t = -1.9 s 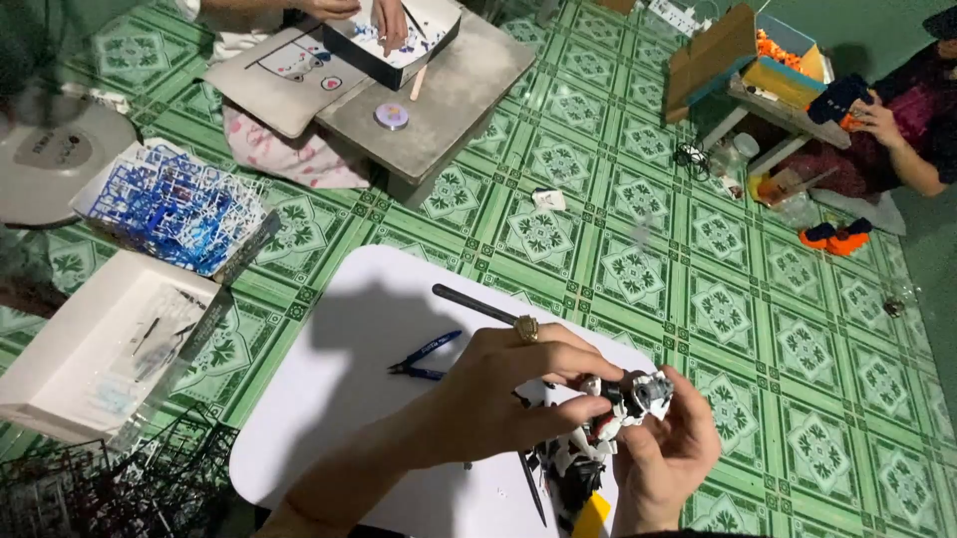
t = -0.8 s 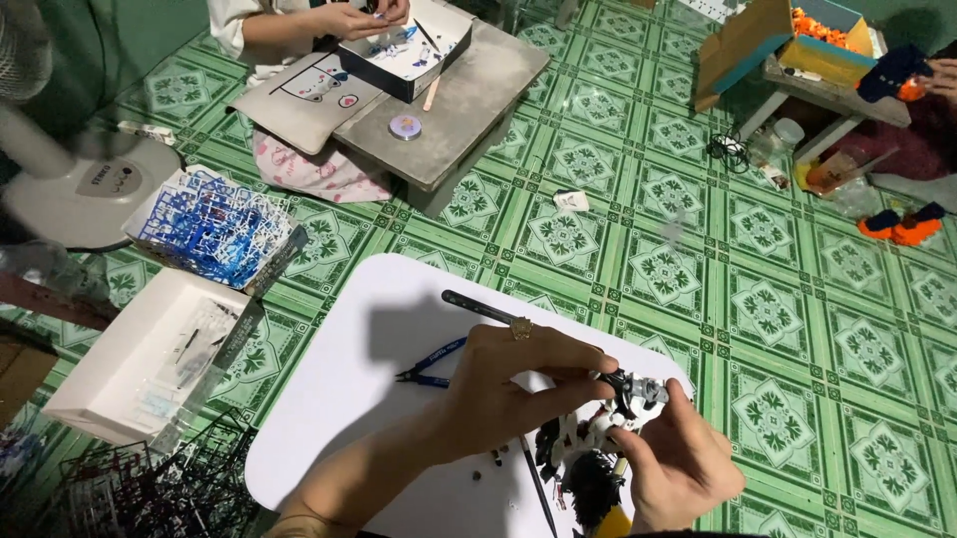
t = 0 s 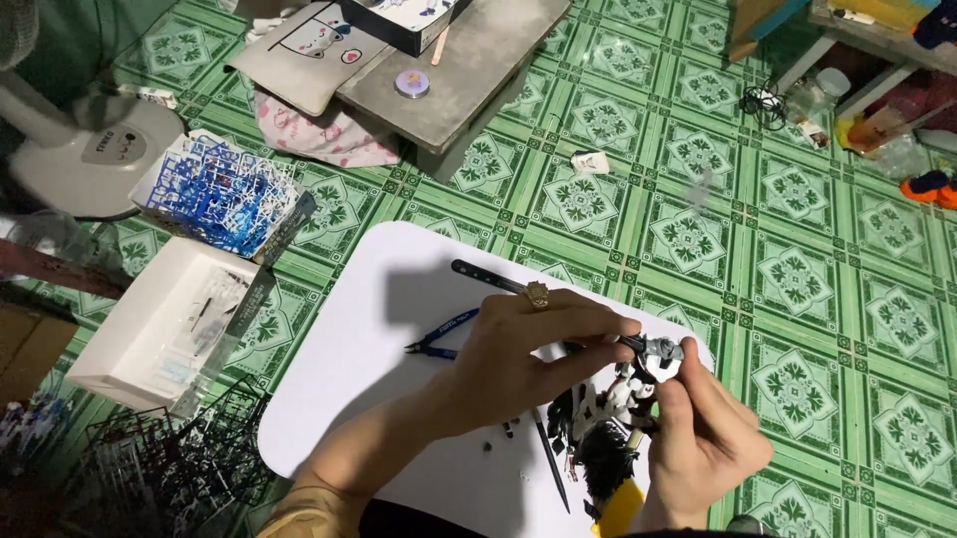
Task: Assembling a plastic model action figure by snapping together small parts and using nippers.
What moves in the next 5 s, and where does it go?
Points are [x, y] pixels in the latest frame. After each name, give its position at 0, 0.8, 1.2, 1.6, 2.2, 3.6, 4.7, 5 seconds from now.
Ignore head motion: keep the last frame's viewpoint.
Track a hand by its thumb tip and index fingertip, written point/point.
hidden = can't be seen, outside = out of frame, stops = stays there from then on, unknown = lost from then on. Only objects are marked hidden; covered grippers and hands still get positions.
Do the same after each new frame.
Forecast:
white and black robot model figure: [631, 392] [638, 396] [732, 385] [723, 375] [664, 369] [640, 398] [644, 392] [632, 394]
black model torso piece: hidden hidden [547, 367] [543, 371] [541, 374] [678, 362] [686, 346] [683, 351]
small grey and white waist piece: [661, 356] [653, 360] [773, 344] [766, 336] [678, 336] hidden hidden hidden
left hand: [625, 356]/[637, 323] [624, 361]/[635, 331] [586, 315]/[601, 306] [590, 337]/[589, 350] [533, 383]/[511, 373] [690, 408]/[672, 328] [640, 367]/[638, 329] [640, 360]/[645, 330]
right hand: [663, 379]/[696, 352] [658, 380]/[685, 353] [776, 369]/[801, 337] [766, 357]/[784, 322] [684, 352]/[686, 329] [663, 388]/[673, 355] [693, 376]/[726, 307] [688, 380]/[715, 324]

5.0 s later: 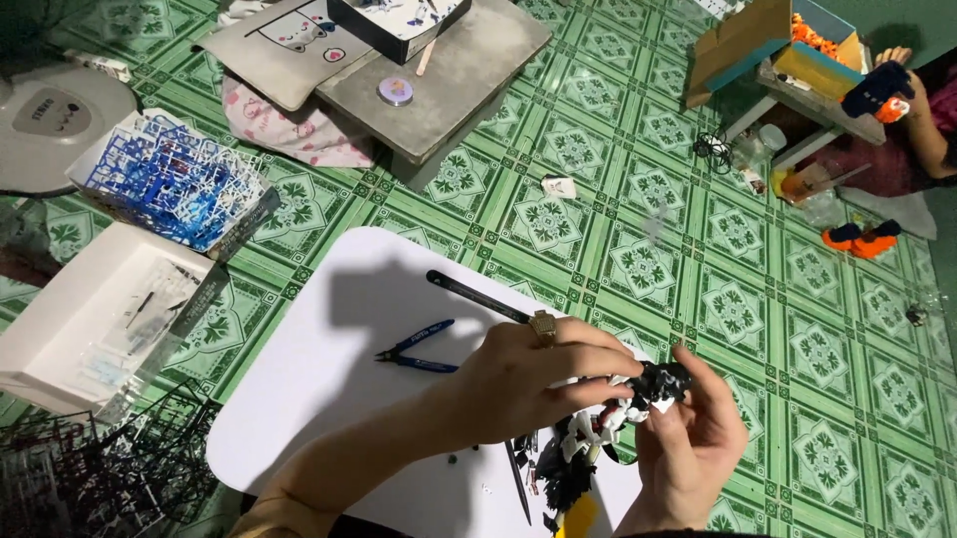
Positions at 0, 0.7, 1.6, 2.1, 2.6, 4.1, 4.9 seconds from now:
white and black robot model figure: [610, 421] [621, 413] [620, 412] [624, 408] [617, 406] [618, 420] [605, 423]
black model torso piece: [661, 383] [668, 386] [668, 385] [664, 377] [659, 362] [660, 357] [650, 357]
left hand: [624, 391]/[633, 363] [632, 386]/[641, 357] [629, 386]/[642, 363] [627, 380]/[636, 364] [623, 362]/[628, 350] [629, 359]/[642, 331] [616, 363]/[621, 341]
right hand: [658, 409]/[683, 356] [660, 408]/[694, 385] [666, 406]/[661, 429] [659, 406]/[660, 390] [660, 396]/[679, 371] [649, 394]/[669, 374] [643, 392]/[668, 374]

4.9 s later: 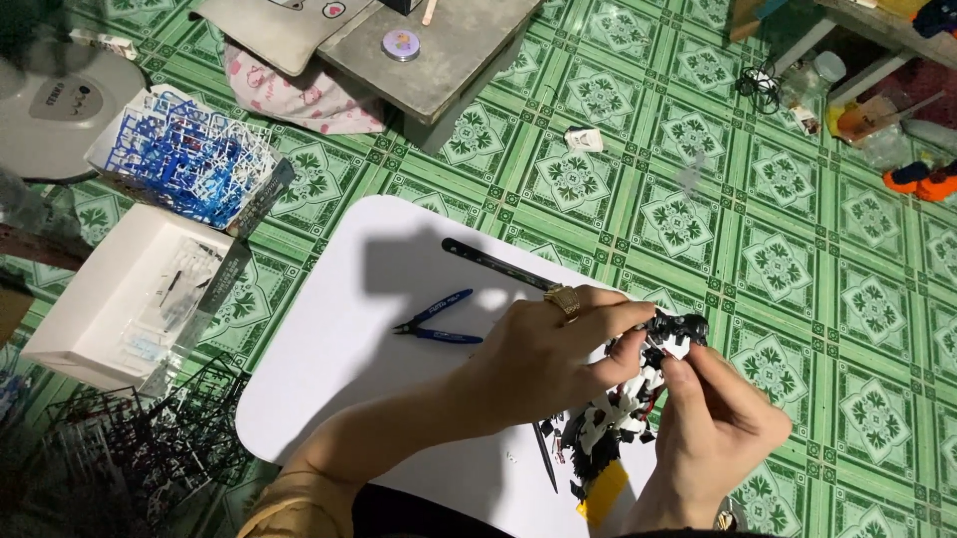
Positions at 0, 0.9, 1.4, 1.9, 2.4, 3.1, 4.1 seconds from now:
white and black robot model figure: [625, 400] [558, 424] [510, 448] [505, 449] [506, 446] [499, 514] [499, 514]
black model torso piece: [676, 329] [561, 348] [502, 393] [505, 400] [496, 408] [478, 423] [478, 423]
small black joint piece: hidden hidden hidden hidden [540, 391] [605, 506] [606, 537]
small grey and white waist piece: hidden hidden hidden hidden hidden [615, 503] [620, 535]
left hand: [637, 336]/[642, 312] [537, 354]/[545, 346] [485, 401]/[487, 382] [493, 407]/[504, 389] [518, 408]/[537, 383] [593, 527]/[610, 521] outside
right hand: [670, 362]/[698, 343] [580, 375]/[583, 359] [528, 415]/[528, 407] [521, 426]/[529, 395] [535, 419]/[539, 430] [608, 491]/[622, 488] outside/[636, 522]

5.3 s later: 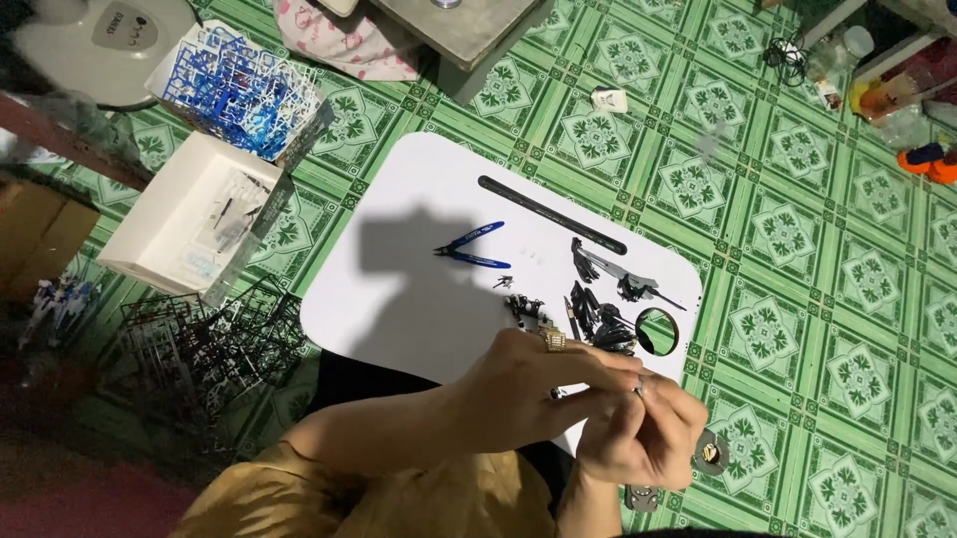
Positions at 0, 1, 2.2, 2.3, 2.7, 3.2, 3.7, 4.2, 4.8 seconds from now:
small black joint piece: hidden [615, 386] [615, 385] [616, 383] [611, 390] [615, 355] [605, 354] [615, 340] [609, 332]
small grey and white waist piece: [639, 389] [633, 389] [626, 388] [628, 388] [622, 393] [623, 360] [612, 353] [622, 342] [611, 340]
left hand: [622, 407]/[633, 381] [618, 405]/[637, 374] [606, 396]/[626, 376] [609, 398]/[629, 372] [609, 398]/[625, 382] [605, 365]/[622, 342] [601, 354]/[618, 337] [604, 335]/[620, 326] [590, 349]/[606, 327]
right hand: [634, 403]/[649, 390] [636, 385]/[645, 386] [621, 386]/[633, 377] [623, 397]/[641, 381] [630, 404]/[630, 388] [626, 369]/[630, 353] [614, 358]/[620, 350] [619, 350]/[620, 335] [613, 349]/[621, 326]

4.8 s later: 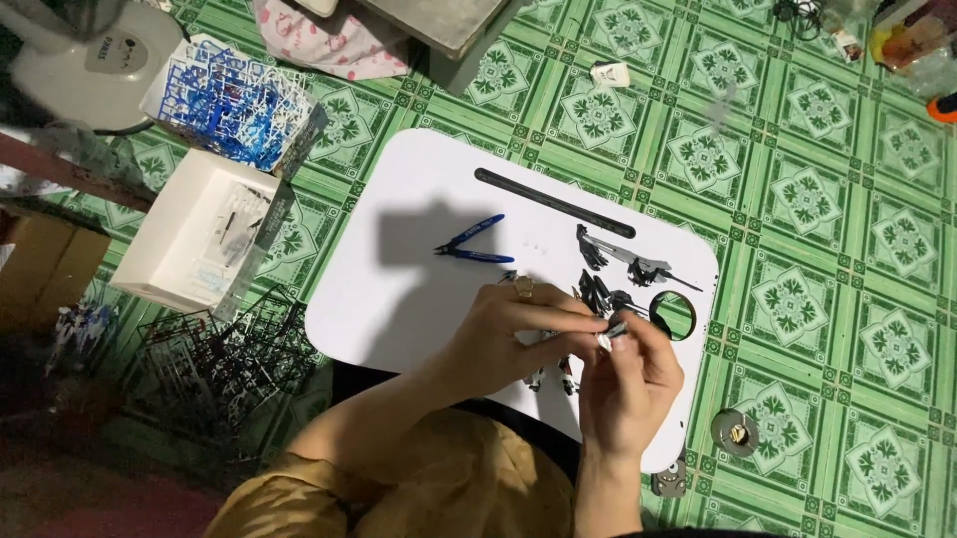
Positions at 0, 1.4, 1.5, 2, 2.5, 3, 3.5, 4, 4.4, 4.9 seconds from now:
white and black robot model figure: [553, 363] [553, 363] [553, 363] [554, 353] [563, 360] [563, 363] [563, 377] [559, 376] [607, 395] [586, 405]
black model torso piece: [527, 296] [527, 296] [527, 296] [527, 296] [527, 296] [527, 297] [543, 305] [554, 298] [593, 333] [589, 354]
small black joint piece: [610, 324] [498, 314] [481, 314] [460, 312] [486, 318] hidden hidden hidden [510, 293] [510, 293]
small grey and white waist piece: [613, 333] [541, 332] [556, 337] [550, 318] [557, 326] [546, 319] [547, 331] [556, 334] hidden hidden
left hand: [589, 345]/[605, 321] [503, 325]/[509, 305] [481, 323]/[491, 305] [457, 317]/[475, 305] [484, 325]/[496, 314] [507, 297]/[520, 288] [525, 285]/[525, 286] [554, 294]/[551, 284] [582, 321]/[601, 317] [578, 332]/[594, 338]
right hand: [617, 341]/[625, 316] [552, 336]/[551, 331] [566, 338]/[566, 332] [555, 329]/[562, 322] [550, 340]/[568, 322] [546, 338]/[561, 318] [548, 351]/[563, 320] [560, 357]/[570, 327] [600, 347]/[586, 307] [593, 375]/[595, 326]

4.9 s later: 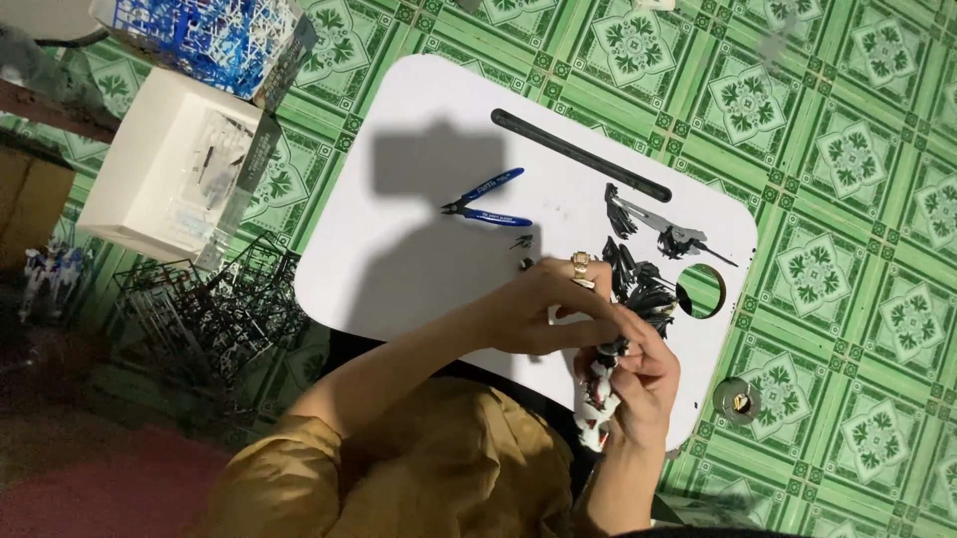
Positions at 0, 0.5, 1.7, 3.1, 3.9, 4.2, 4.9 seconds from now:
white and black robot model figure: [601, 392] [600, 379] [638, 413] [636, 360] [620, 361] [605, 355] [605, 368]
black model torso piece: [613, 344] [622, 334] [668, 342] [668, 320] [669, 331] [660, 328] [659, 343]
left hand: [611, 331]/[628, 336] [608, 337]/[644, 313] [656, 416]/[713, 382] [611, 380]/[608, 336] [615, 387]/[599, 365] [596, 379]/[593, 362] [593, 391]/[600, 369]
right hand: [618, 371]/[622, 309] [601, 367]/[644, 309] [641, 414]/[706, 355] [639, 360]/[701, 310] [649, 361]/[684, 309] [663, 363]/[683, 302] [673, 386]/[690, 308]

